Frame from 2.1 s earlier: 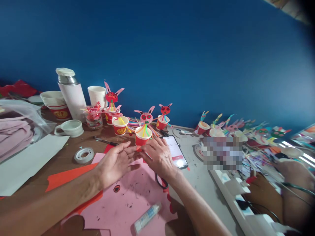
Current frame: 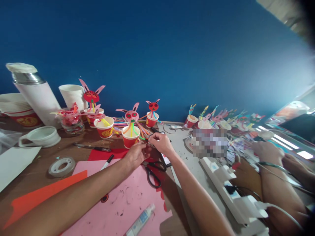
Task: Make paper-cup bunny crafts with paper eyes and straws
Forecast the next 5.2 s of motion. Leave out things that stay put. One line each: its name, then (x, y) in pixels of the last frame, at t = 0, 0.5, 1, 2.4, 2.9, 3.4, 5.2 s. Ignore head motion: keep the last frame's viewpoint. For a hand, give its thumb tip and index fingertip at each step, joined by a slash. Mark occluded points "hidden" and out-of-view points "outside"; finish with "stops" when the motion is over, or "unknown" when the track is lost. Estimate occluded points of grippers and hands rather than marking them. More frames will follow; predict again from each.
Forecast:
left hand: (148, 146)/(147, 142) (148, 143)/(146, 141) (147, 142)/(146, 141) (145, 139)/(147, 139) stops

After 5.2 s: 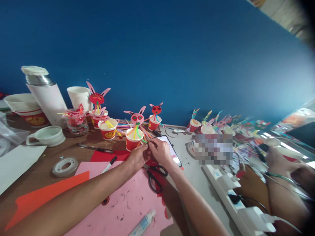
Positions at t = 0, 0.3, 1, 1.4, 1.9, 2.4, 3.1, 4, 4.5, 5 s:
right hand: (152, 143)/(148, 143) (151, 144)/(148, 144) (152, 144)/(149, 145) (153, 144)/(150, 139) (153, 145)/(149, 139) (152, 144)/(149, 140) (152, 143)/(150, 139) (162, 135)/(158, 133) unknown

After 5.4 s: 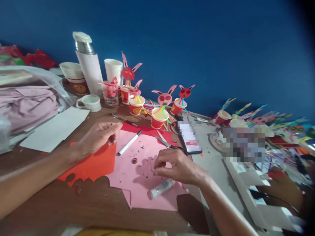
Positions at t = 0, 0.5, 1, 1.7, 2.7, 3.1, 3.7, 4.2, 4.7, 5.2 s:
white glue tube with blue label: (162, 188) (156, 188) (151, 175) stops
round red and black paper eye: (134, 161) (134, 161) (134, 161) (136, 158) (136, 157) (136, 158) (138, 156) (144, 146) (138, 147) (137, 145)
left hand: (123, 125)/(114, 141) (132, 158)/(131, 158) (133, 158)/(133, 162) (134, 158)/(135, 159) (144, 112)/(148, 109) (145, 111)/(146, 111) (147, 115)/(149, 115) (138, 116)/(139, 115) (134, 146)/(136, 146) (133, 148)/(139, 145)
right hand: (155, 174)/(156, 172) (149, 197)/(146, 184) (142, 182)/(142, 169) (139, 157)/(138, 159) (141, 156)/(140, 158) (139, 157)/(140, 158) (142, 156)/(143, 157) (146, 146)/(148, 148) (140, 146)/(142, 149) (140, 146)/(140, 148)

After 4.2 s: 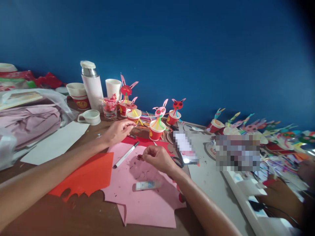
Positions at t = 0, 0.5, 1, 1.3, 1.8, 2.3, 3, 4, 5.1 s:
white glue tube with blue label: (147, 186) (147, 186) (147, 186) (147, 186) (147, 184) (142, 149) (147, 143) (127, 152) (129, 155)
round red and black paper eye: (140, 157) (134, 159) (134, 157) (134, 155) (121, 144) (124, 150) (122, 146) hidden (133, 166)
left hand: (134, 129)/(136, 128) (131, 158)/(132, 157) (130, 160)/(135, 156) (131, 157)/(134, 156) (120, 142)/(120, 145) (125, 147)/(123, 151) (122, 144)/(123, 147) (126, 161)/(131, 164) (129, 164)/(134, 166)
right hand: (142, 157)/(145, 160) (137, 158)/(138, 160) (136, 157)/(136, 159) (134, 155)/(134, 159) (143, 191)/(142, 180) (146, 144)/(145, 145) (149, 138)/(147, 142) (136, 152)/(134, 152) (149, 142)/(150, 147)

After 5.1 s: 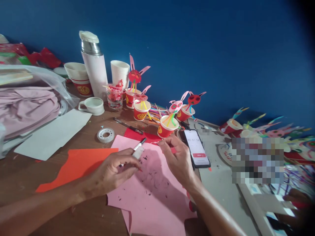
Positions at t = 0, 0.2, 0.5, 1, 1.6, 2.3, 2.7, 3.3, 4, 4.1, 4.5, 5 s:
white glue tube with blue label: (136, 154) (132, 149) (131, 151) (138, 163) (150, 162) (150, 162) (149, 161) (151, 159) (150, 160) stops
round red and black paper eye: (141, 169) (137, 161) (134, 154) (136, 155) (134, 150) (137, 153) (137, 152) (138, 152) (137, 153) (137, 152) (136, 154) (137, 151)
left hand: (136, 167)/(142, 170) (136, 159)/(137, 162) (134, 154)/(133, 155) (135, 153)/(135, 157) (133, 149)/(138, 152) (135, 157)/(142, 155) (134, 155)/(141, 153) (135, 156)/(141, 152) (136, 156)/(142, 151) (137, 158)/(142, 152) (137, 160)/(142, 155) (135, 158)/(141, 150)
right hand: (162, 142)/(162, 149) (163, 143)/(159, 139) (159, 146)/(157, 148) (140, 165)/(137, 146) (148, 167)/(144, 154) (146, 165)/(144, 155) (146, 164)/(144, 155) (148, 162)/(145, 153) (146, 163)/(144, 154) stops

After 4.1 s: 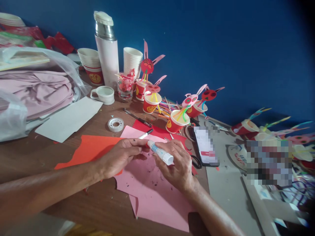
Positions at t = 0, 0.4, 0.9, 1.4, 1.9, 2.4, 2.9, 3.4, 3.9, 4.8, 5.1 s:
white glue tube with blue label: (160, 153) (159, 154) (159, 152) (161, 152) (158, 154) (162, 151) (158, 154) (161, 152) (159, 154) (163, 140) (149, 151)
right hand: (156, 155)/(155, 146) (154, 157)/(153, 147) (154, 155)/(154, 145) (156, 154)/(156, 145) (153, 156)/(153, 146) (157, 153)/(156, 144) (153, 156)/(153, 146) (157, 153)/(156, 144) (153, 157)/(153, 147) (164, 145)/(162, 138) (149, 157)/(152, 151)

